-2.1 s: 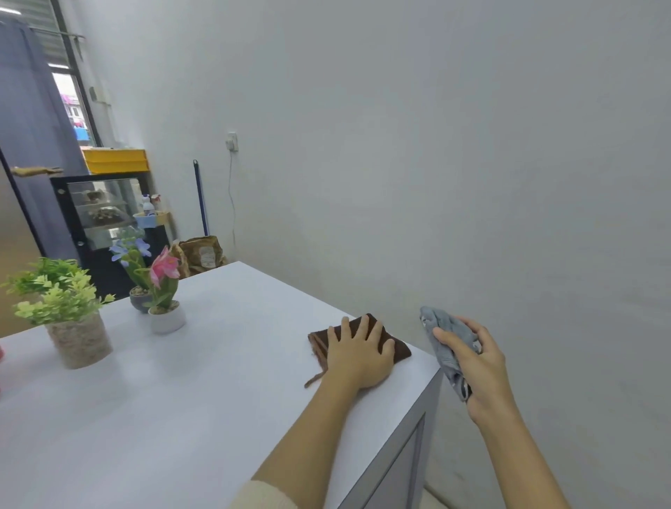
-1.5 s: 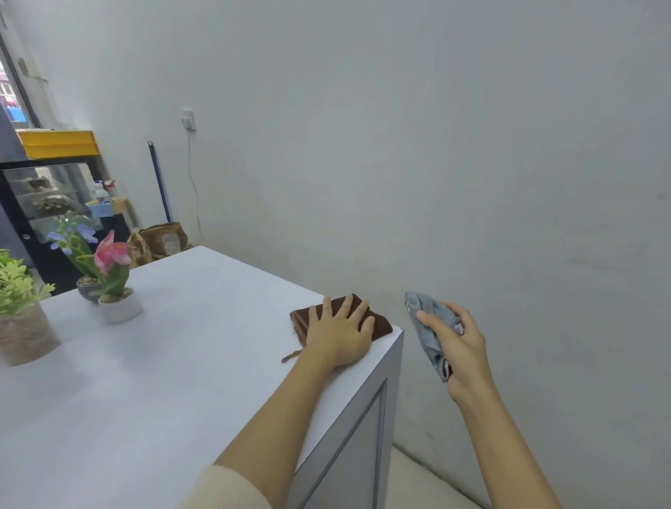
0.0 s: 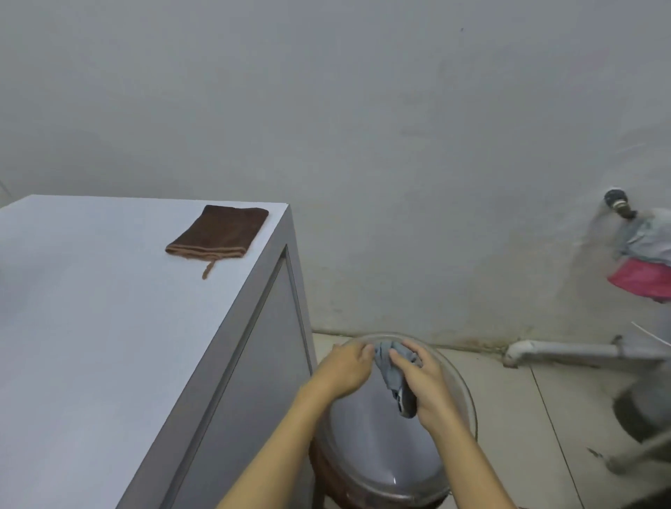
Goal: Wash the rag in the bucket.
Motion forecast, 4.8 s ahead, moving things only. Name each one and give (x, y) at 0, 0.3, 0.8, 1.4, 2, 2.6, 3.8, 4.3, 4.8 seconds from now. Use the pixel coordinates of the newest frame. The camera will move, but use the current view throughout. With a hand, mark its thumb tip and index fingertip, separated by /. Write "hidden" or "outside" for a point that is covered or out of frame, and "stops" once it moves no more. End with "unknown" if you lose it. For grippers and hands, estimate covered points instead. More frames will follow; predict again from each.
gray rag: (396, 373) (395, 395) (389, 404) (390, 371) (389, 384) (388, 377) (385, 404) (388, 418) (390, 408)
left hand: (369, 345)/(370, 351) (399, 388)/(391, 365) (375, 399)/(375, 401) (376, 338)/(379, 345) (378, 378)/(369, 363) (373, 345)/(379, 352) (372, 355)/(354, 348) (375, 389)/(353, 379) (359, 393)/(357, 372)
right hand: (390, 351)/(396, 342) (399, 381)/(398, 360) (397, 410)/(398, 383) (397, 386)/(404, 359) (395, 411)/(411, 380) (384, 391)/(404, 369) (416, 413)/(410, 398) (382, 431)/(399, 410) (427, 398)/(424, 414)

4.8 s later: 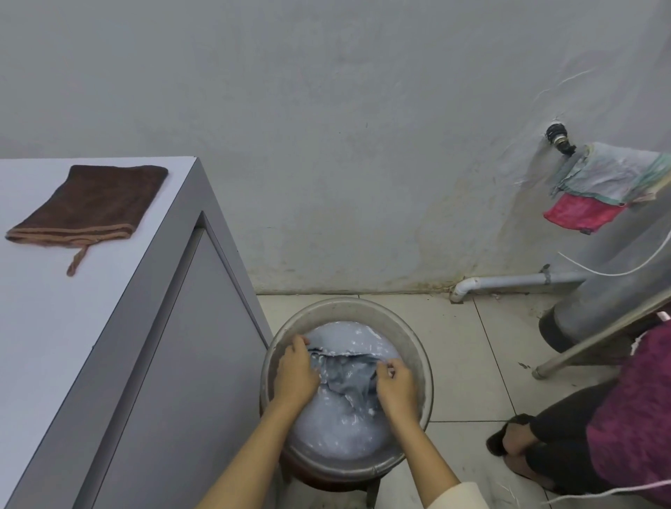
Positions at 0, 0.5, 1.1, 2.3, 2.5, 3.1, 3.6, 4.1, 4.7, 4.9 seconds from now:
gray rag: (346, 377) (353, 381) (340, 358) (351, 359) (352, 339) (346, 359) (347, 360) (348, 354) (344, 357) (341, 355)
left hand: (312, 366)/(309, 344) (343, 373)/(336, 386) (322, 301)/(330, 311) (347, 316)/(351, 323) (351, 284)/(358, 295) (336, 374)/(338, 348) (333, 355)/(335, 352) (339, 311)/(342, 311) (331, 371)/(329, 359) (323, 370)/(325, 363)
right hand: (382, 360)/(380, 378) (371, 378)/(374, 373) (384, 384)/(381, 380) (361, 338)/(362, 344) (376, 304)/(372, 312) (354, 386)/(353, 361) (351, 392)/(362, 375) (371, 352)/(387, 353) (360, 388)/(353, 372) (356, 392)/(356, 368)

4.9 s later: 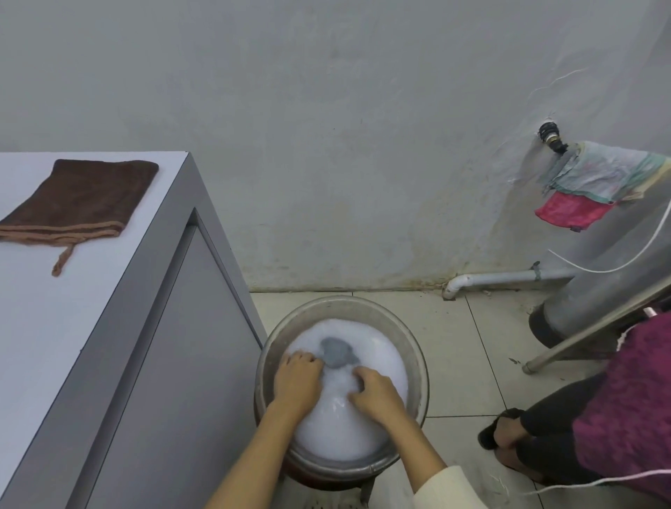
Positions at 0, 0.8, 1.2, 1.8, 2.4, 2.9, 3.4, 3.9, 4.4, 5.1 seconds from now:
gray rag: (338, 354) (341, 333) (345, 365) (346, 355) (344, 357) (351, 363) (345, 363) (350, 339) (351, 359) (343, 371)
left hand: (319, 369)/(321, 361) (317, 292)/(318, 315) (315, 363)/(314, 362) (335, 361)/(335, 370) (340, 290)/(335, 296) (334, 354)/(344, 339) (328, 352)/(338, 339) (332, 300)/(344, 311) (337, 374)/(333, 375) (334, 348)/(343, 328)
right hand: (353, 390)/(353, 366) (377, 324)/(367, 333) (364, 363)/(358, 381) (362, 383)/(358, 378) (356, 332)/(364, 333) (358, 372)/(353, 357) (361, 377)/(357, 359) (365, 331)/(366, 330) (371, 338)/(372, 338) (370, 347)/(364, 332)

